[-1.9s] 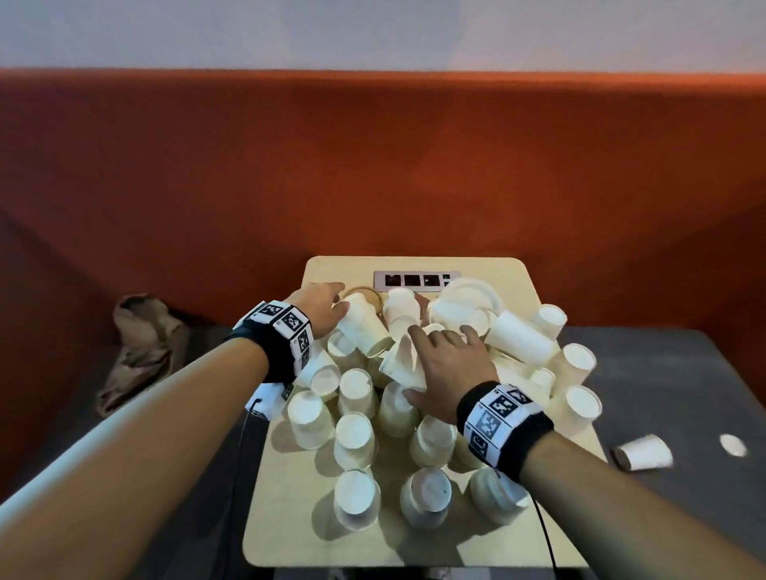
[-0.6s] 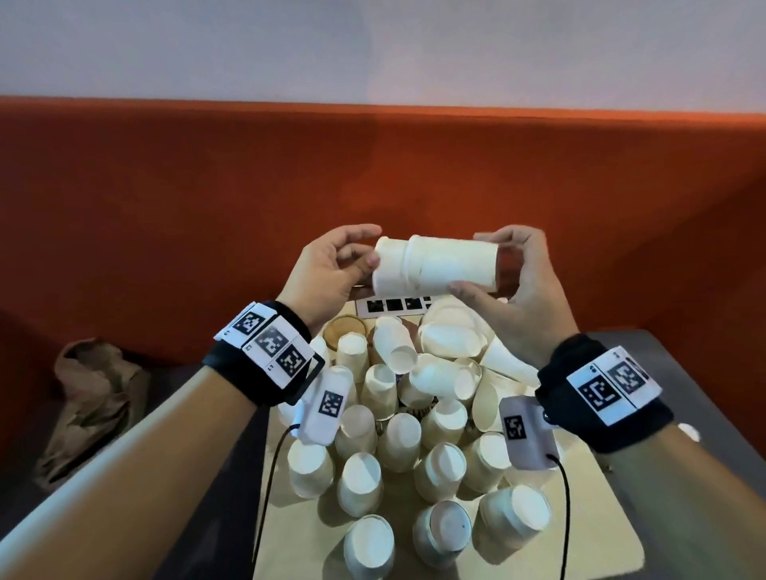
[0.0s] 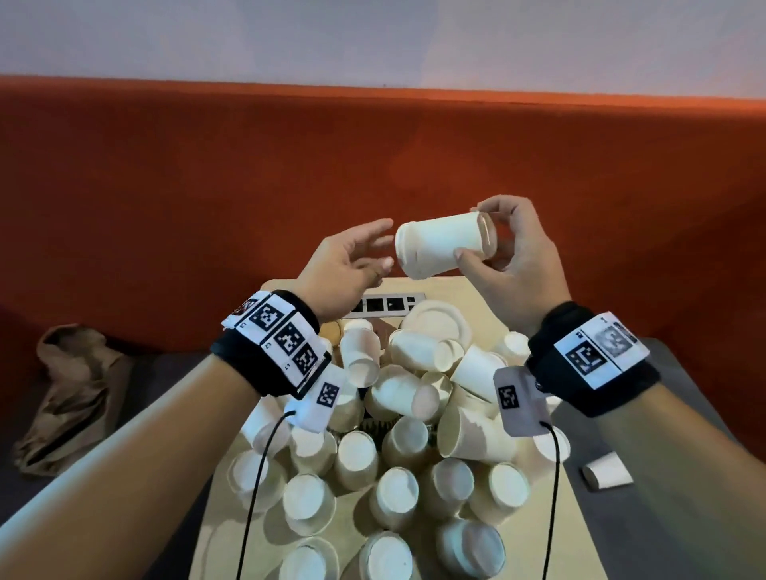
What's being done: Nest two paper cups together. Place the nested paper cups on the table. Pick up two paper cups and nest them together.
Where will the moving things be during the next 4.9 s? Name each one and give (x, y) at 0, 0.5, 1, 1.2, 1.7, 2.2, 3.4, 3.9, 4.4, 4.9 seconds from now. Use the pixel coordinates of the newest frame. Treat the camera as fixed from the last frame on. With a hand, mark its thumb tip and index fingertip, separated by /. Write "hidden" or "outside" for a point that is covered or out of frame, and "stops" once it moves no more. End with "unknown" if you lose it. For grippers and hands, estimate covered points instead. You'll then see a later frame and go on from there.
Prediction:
white paper cup: (438, 246) (438, 307) (449, 325) (437, 323) stops
white paper cup: (448, 243) (440, 303) (450, 323) (438, 320) stops
white paper cup: (421, 350) (421, 350) (421, 350) (421, 350) (421, 350) (421, 350) (423, 353) (420, 341) (417, 313) (334, 306)
white paper cup: hidden hidden hidden hidden hidden (503, 342) (494, 336) (509, 332) (515, 317) (446, 272)
left hand: (386, 260)/(387, 221) (377, 323)/(374, 303) (383, 329)/(385, 313) (402, 330)/(410, 318) (404, 330)/(409, 314) (400, 346)/(423, 327) (409, 360)/(429, 330) (413, 364)/(415, 327) (411, 341)/(400, 304) (329, 335)/(326, 290)
right hand: (459, 253)/(482, 212) (451, 296)/(460, 288) (449, 321)/(457, 306) (445, 319)/(453, 303) (451, 313)/(456, 299) (493, 308)/(497, 306) (496, 345)/(491, 318) (512, 333)/(515, 306) (514, 317)/(523, 289) (478, 268)/(488, 236)

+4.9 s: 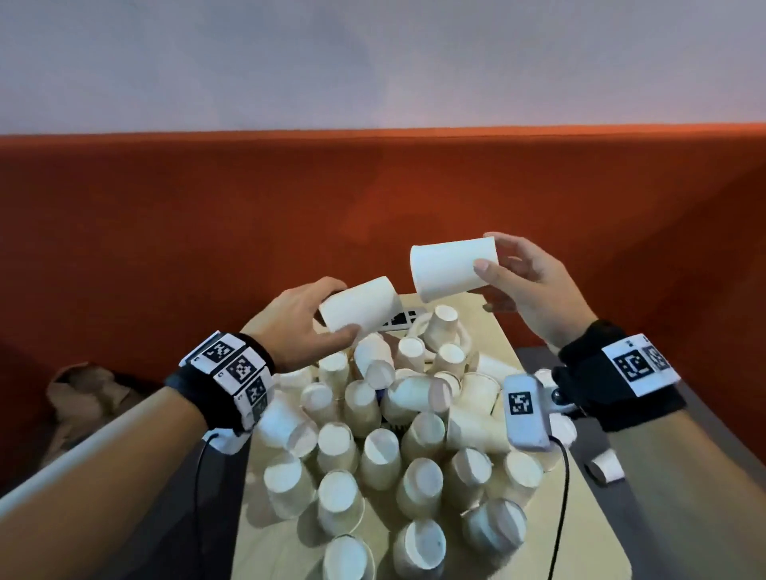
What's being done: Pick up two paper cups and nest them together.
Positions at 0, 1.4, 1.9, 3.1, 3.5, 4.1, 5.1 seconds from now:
white paper cup: (360, 306) (320, 273) (307, 304) (322, 334) stops
white paper cup: (454, 268) (321, 268) (307, 300) (322, 332) stops
white paper cup: (375, 359) (375, 359) (375, 359) (375, 359) (364, 355) (377, 337) (378, 334)
white paper cup: (287, 425) (287, 425) (287, 425) (287, 425) (287, 425) (287, 425) (294, 380)
left hand: (359, 329)/(350, 295) (326, 304)/(316, 249) (306, 316)/(308, 282) (305, 316)/(311, 281) (294, 330)/(300, 298) (254, 389)/(298, 372) (278, 409)/(286, 362)
right hand: (479, 262)/(484, 238) (289, 284)/(313, 243) (328, 311)/(329, 292) (367, 351)/(382, 332) (362, 371)/(384, 342) (382, 352)/(407, 318) (384, 357)/(405, 322)

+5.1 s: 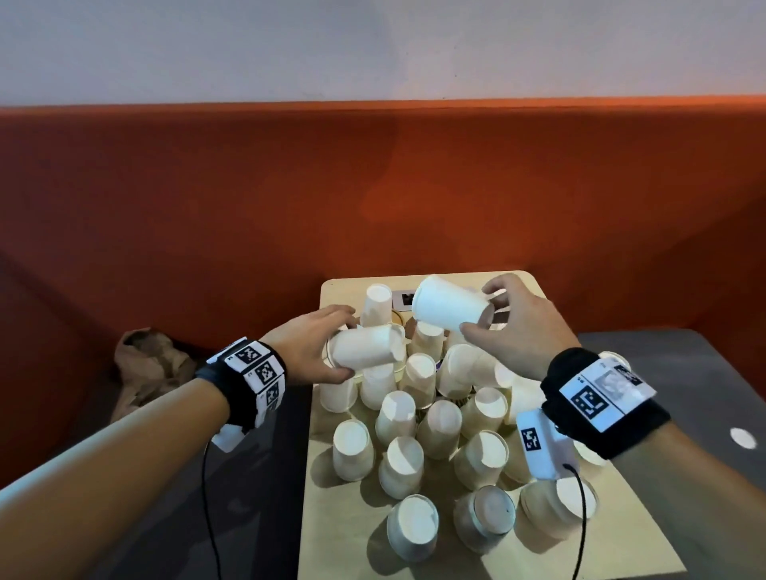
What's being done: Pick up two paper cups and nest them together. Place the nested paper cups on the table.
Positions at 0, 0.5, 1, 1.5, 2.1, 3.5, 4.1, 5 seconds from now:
white paper cup: (451, 305) (509, 255) (489, 244) (497, 236) (492, 233) (432, 305) (439, 301) (450, 296)
white paper cup: (365, 347) (402, 259) (458, 244) (492, 237) (490, 234) (432, 306) (440, 301) (452, 298)
left hand: (351, 374)/(357, 330) (392, 264)/(380, 246) (441, 219)/(447, 238) (488, 245)/(469, 224) (488, 264)/(466, 234) (413, 323)/(405, 296) (416, 327)/(411, 302) (468, 351)/(466, 321)
right hand: (462, 327)/(483, 293) (536, 281)/(540, 241) (524, 268)/(519, 220) (529, 249)/(527, 213) (536, 226)/(521, 199) (435, 302)/(438, 288) (441, 290)/(442, 284) (490, 376)/(500, 330)

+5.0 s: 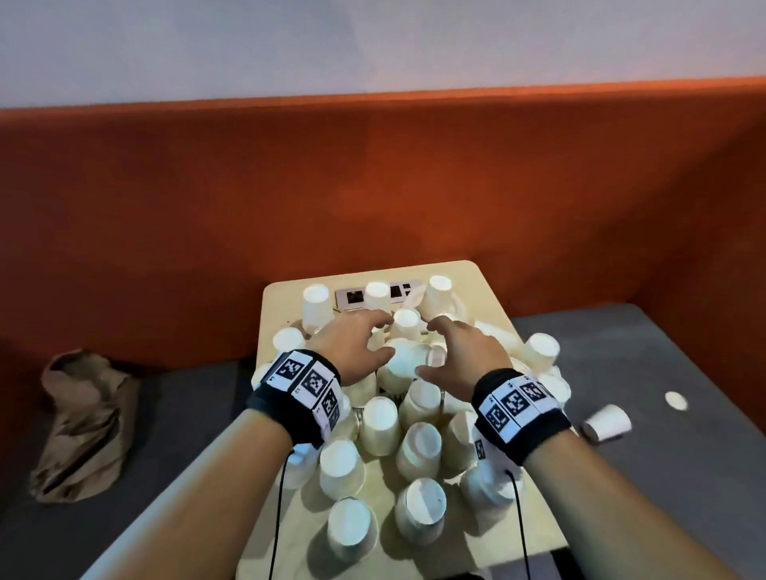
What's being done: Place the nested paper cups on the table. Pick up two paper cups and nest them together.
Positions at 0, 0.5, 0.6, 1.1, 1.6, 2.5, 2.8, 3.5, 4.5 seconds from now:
white paper cup: (415, 358) (422, 351) (421, 335) (420, 314) (413, 321) (408, 322) (404, 322) (440, 318) (453, 259)
white paper cup: (473, 394) (473, 394) (473, 394) (473, 394) (473, 394) (472, 384) (483, 348) (469, 318) (457, 255)
left hand: (393, 347)/(393, 316) (372, 362)/(374, 322) (380, 372)/(376, 305) (413, 350)/(404, 296) (405, 352)/(398, 301) (400, 350)/(393, 301) (398, 351)/(389, 305) (427, 356)/(425, 296) (426, 305)/(407, 253)
right hand: (418, 369)/(428, 322) (428, 366)/(439, 338) (430, 354)/(443, 324) (458, 351)/(464, 309) (482, 394)/(476, 367) (494, 402)/(483, 361) (499, 372)/(496, 331) (495, 333)/(486, 299) (461, 254)/(470, 246)

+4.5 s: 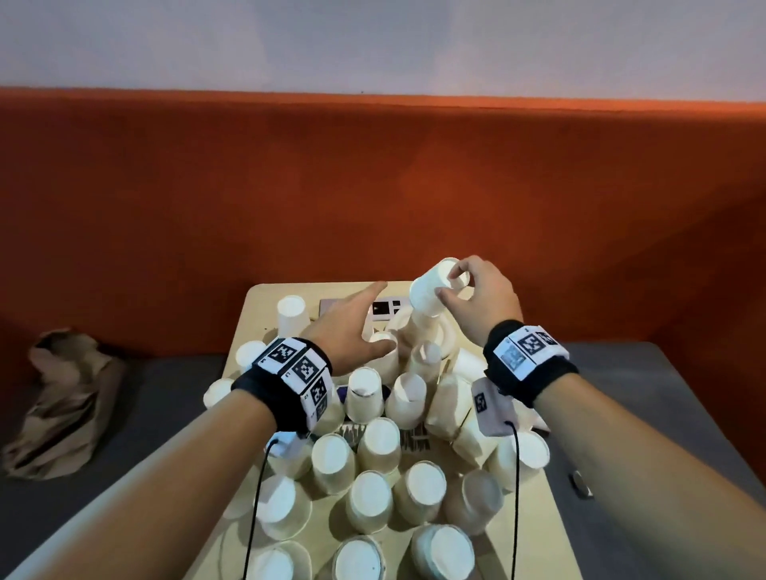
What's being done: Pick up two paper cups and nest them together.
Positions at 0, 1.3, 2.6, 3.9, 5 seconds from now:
white paper cup: (433, 291) (429, 314) stops
white paper cup: (437, 287) (429, 312) stops
white paper cup: hidden (482, 367) (497, 347) (394, 316) (290, 272)
white paper cup: hidden hidden hidden (490, 334) (316, 262)
left hand: (394, 341)/(382, 279) (445, 345)/(453, 318) (487, 386)/(487, 327) (395, 314)/(372, 300) (248, 243)/(272, 261)
right hand: (441, 287)/(453, 279) (509, 295)/(505, 285) (519, 334)/(518, 315) (497, 348)/(512, 331) (320, 261)/(346, 245)

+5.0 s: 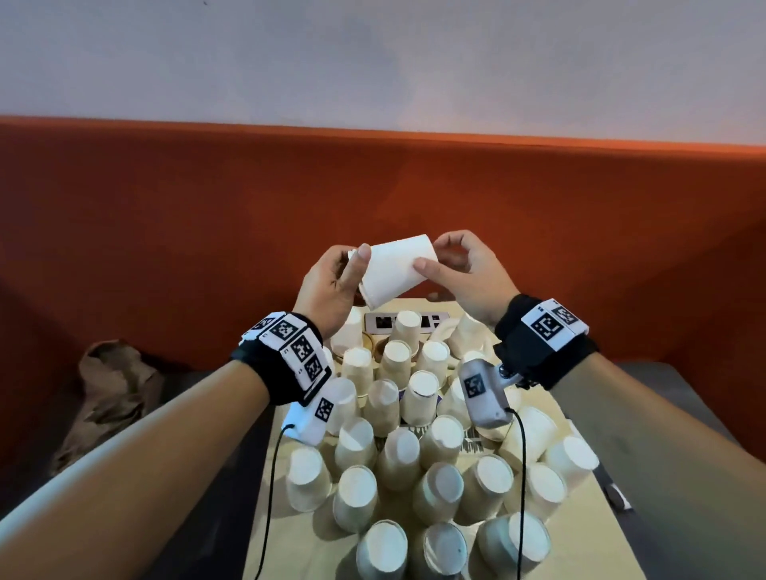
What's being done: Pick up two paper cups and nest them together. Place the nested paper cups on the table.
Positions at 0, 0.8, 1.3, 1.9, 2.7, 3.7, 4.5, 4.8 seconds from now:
white paper cup: (383, 274) (405, 305) (404, 326) (396, 325) (409, 328) stops
white paper cup: (399, 268) (407, 302) (407, 323) (396, 322) (408, 326) stops
nested white paper cups: (512, 542) (512, 542) (512, 542) (512, 542) (512, 542) (511, 546) (483, 445) (445, 391)
left hand: (365, 245)/(366, 264) (350, 322)/(347, 307) (338, 349)/(337, 335) (327, 338)/(315, 329) (370, 419)/(374, 401) (467, 516)/(464, 491) (443, 456)/(450, 428) (390, 407)/(411, 381)
right hand: (416, 263)/(433, 251) (403, 296)/(412, 283) (404, 316)/(413, 306) (386, 309)/(383, 304) (376, 424)/(372, 416) (534, 568)/(501, 529) (522, 445)/(513, 417) (471, 392)/(490, 375)

